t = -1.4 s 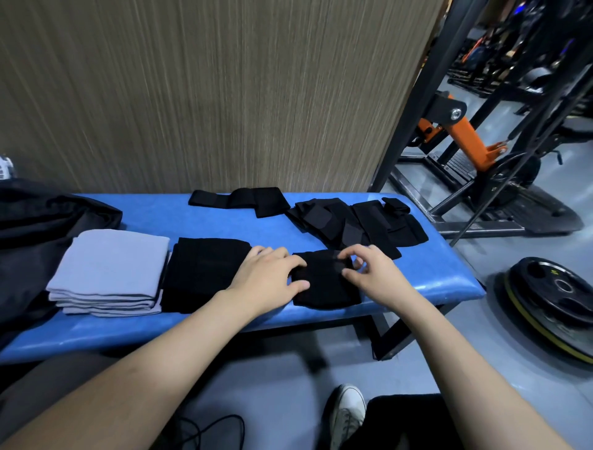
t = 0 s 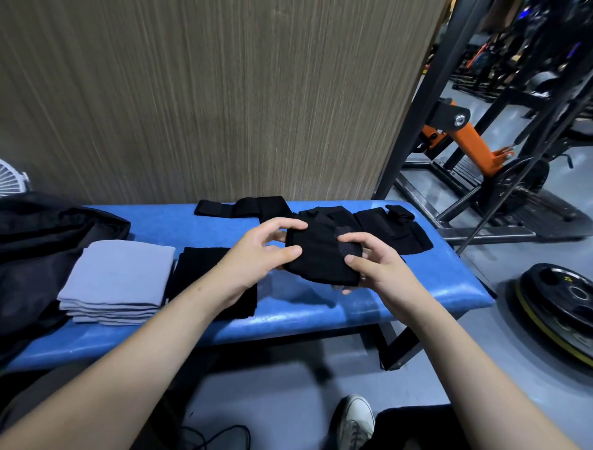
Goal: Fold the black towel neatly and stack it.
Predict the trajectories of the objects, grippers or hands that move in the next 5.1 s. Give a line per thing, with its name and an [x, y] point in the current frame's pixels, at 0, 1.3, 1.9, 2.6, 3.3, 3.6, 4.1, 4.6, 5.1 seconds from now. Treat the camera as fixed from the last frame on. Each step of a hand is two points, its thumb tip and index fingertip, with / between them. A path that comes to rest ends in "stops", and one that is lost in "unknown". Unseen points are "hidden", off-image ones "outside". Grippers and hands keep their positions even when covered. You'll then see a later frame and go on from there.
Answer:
black knee sleeve with gray ring: [322, 251] [216, 277] stops
black knee sleeve with gray ring: [406, 236] [406, 236] [406, 236] [406, 236] [406, 236] [413, 235] [413, 242] [442, 277] [421, 273]
left hand: [300, 249]/[309, 227] [186, 284]/[191, 262] [187, 273]/[191, 254] [325, 255]/[328, 243] [409, 246]/[408, 228] [409, 250]/[408, 227] [386, 245]/[401, 231] [368, 244]/[384, 228] [393, 258]/[390, 249]
right hand: [347, 260]/[340, 241] [243, 277]/[237, 262] [244, 277]/[243, 255] [371, 261]/[371, 252] [420, 241]/[437, 237] [409, 238]/[421, 228] [439, 251]/[434, 236] [511, 286]/[502, 265] [479, 275]/[474, 272]

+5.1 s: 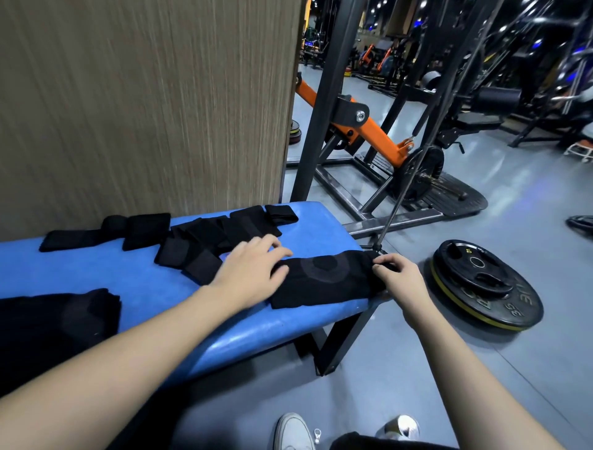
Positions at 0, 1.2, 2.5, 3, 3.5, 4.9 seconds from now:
black knee sleeve with gray ring: [324, 278] [306, 287] [272, 287] [273, 287] [254, 282] outside
left hand: [286, 270]/[289, 258] [253, 294]/[257, 272] [252, 285]/[257, 273] [252, 292]/[257, 273] [256, 288]/[254, 242] outside/[33, 314]
right hand: [378, 270]/[373, 268] [364, 268]/[352, 254] [302, 275]/[299, 263] [291, 291]/[285, 266] [288, 289]/[279, 252] [82, 334]/[76, 300]

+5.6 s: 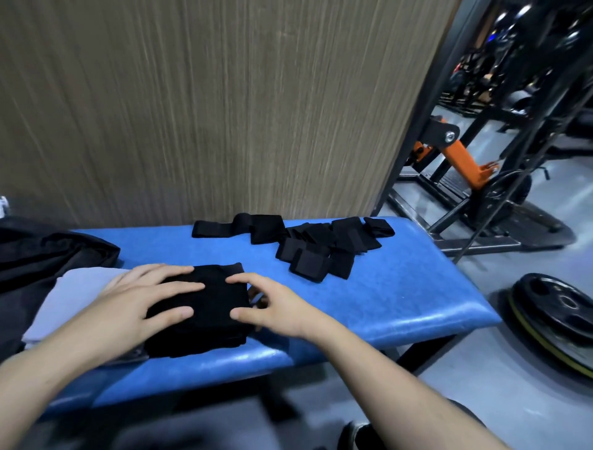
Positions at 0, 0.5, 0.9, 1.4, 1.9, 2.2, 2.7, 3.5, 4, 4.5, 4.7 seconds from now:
black knee sleeve with gray ring: [206, 302] [243, 287] stops
black wrist wrap with strap: [310, 264] [310, 264] [310, 264] [320, 265] [327, 242] [322, 225] [308, 215] [316, 219] [311, 219] [311, 216] [309, 227]
left hand: [189, 307]/[206, 286] [247, 272]/[253, 264] [314, 264]/[311, 252] [317, 281]/[318, 248] [333, 255]/[337, 228] [335, 231]/[332, 203] [319, 209]/[310, 181] [304, 195]/[310, 172] [289, 187]/[298, 168] [284, 179]/[299, 174] [276, 179]/[289, 175]
right hand: [235, 312]/[230, 280] [292, 295]/[286, 274] [342, 287]/[342, 278] [326, 279]/[330, 255] [322, 266]/[332, 238] [314, 258]/[325, 233] [300, 262]/[314, 230] [298, 287]/[308, 221] [303, 288]/[323, 218] [300, 287]/[329, 211] [310, 283]/[331, 213]

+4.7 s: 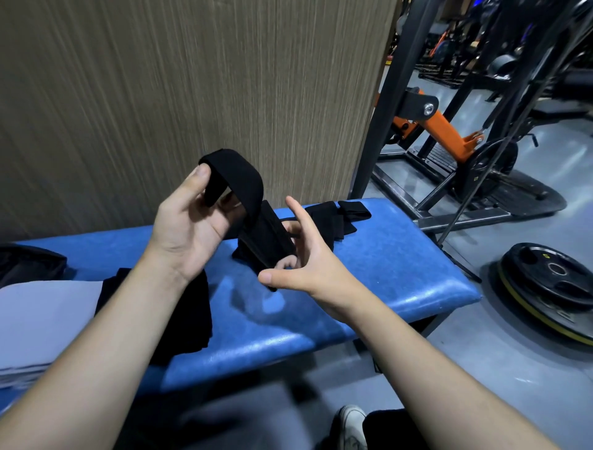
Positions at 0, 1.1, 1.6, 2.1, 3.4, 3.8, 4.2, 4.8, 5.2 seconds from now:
black wrist wrap with strap: [257, 218] [281, 222] [287, 235] [286, 235] [292, 246] [293, 287] [280, 308] stops
left hand: [210, 168]/[229, 163] [279, 222]/[279, 190] [290, 238]/[281, 204] [279, 230]/[267, 213] [274, 238]/[291, 211] [282, 275]/[289, 263] [264, 301]/[274, 285] [260, 260]/[265, 250] [269, 243]/[274, 232]
right hand: [261, 280]/[285, 200] [291, 248]/[301, 203] [280, 254]/[295, 206] [296, 244]/[303, 213] [306, 250]/[305, 225] [303, 282]/[299, 261] [289, 307]/[280, 285] [294, 248]/[304, 234] [286, 242]/[308, 226]

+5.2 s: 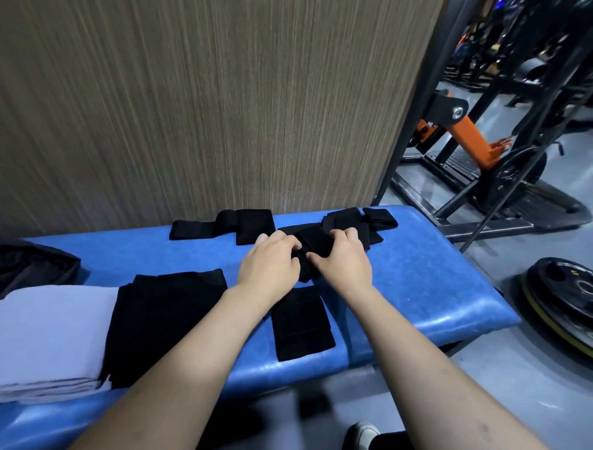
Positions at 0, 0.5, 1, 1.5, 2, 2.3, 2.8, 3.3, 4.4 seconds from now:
black wrist wrap with strap: [314, 239] [321, 231] [345, 226] [366, 219] [318, 202] [333, 201] [355, 216] [358, 228] [334, 229]
left hand: [293, 252]/[298, 240] [303, 249]/[294, 227] [308, 247]/[308, 225] [296, 221]/[297, 215] [280, 221]/[292, 204] [302, 225]/[312, 211] [324, 242]/[342, 230] [345, 241]/[346, 239] [316, 223]/[318, 215]
right hand: [309, 251]/[333, 234] [321, 235]/[335, 216] [344, 235]/[354, 210] [378, 236]/[387, 214] [363, 280]/[367, 257] [332, 263]/[345, 238] [347, 240]/[365, 215] [350, 250]/[362, 213] [345, 260]/[352, 228]

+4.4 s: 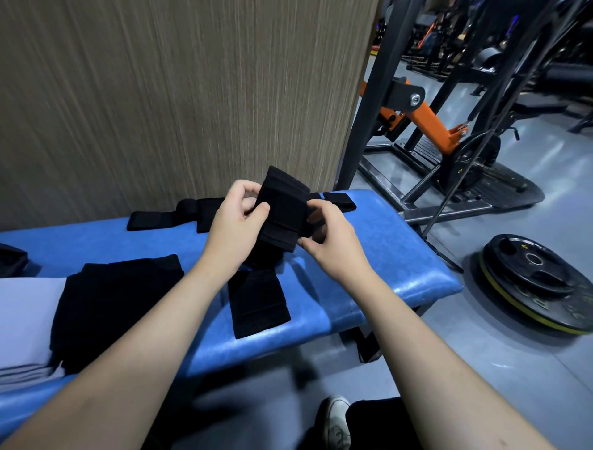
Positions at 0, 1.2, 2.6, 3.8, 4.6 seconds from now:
black wrist wrap with strap: [283, 210] [285, 216] [280, 262] [257, 290] [258, 301]
left hand: [266, 204]/[267, 197] [274, 217]/[278, 209] [264, 244]/[250, 252] [247, 280]/[246, 266] [252, 235]/[252, 224]
right hand: [299, 240]/[304, 209] [302, 244]/[302, 208] [294, 252]/[305, 256] [267, 291]/[263, 269] [282, 257]/[282, 245]

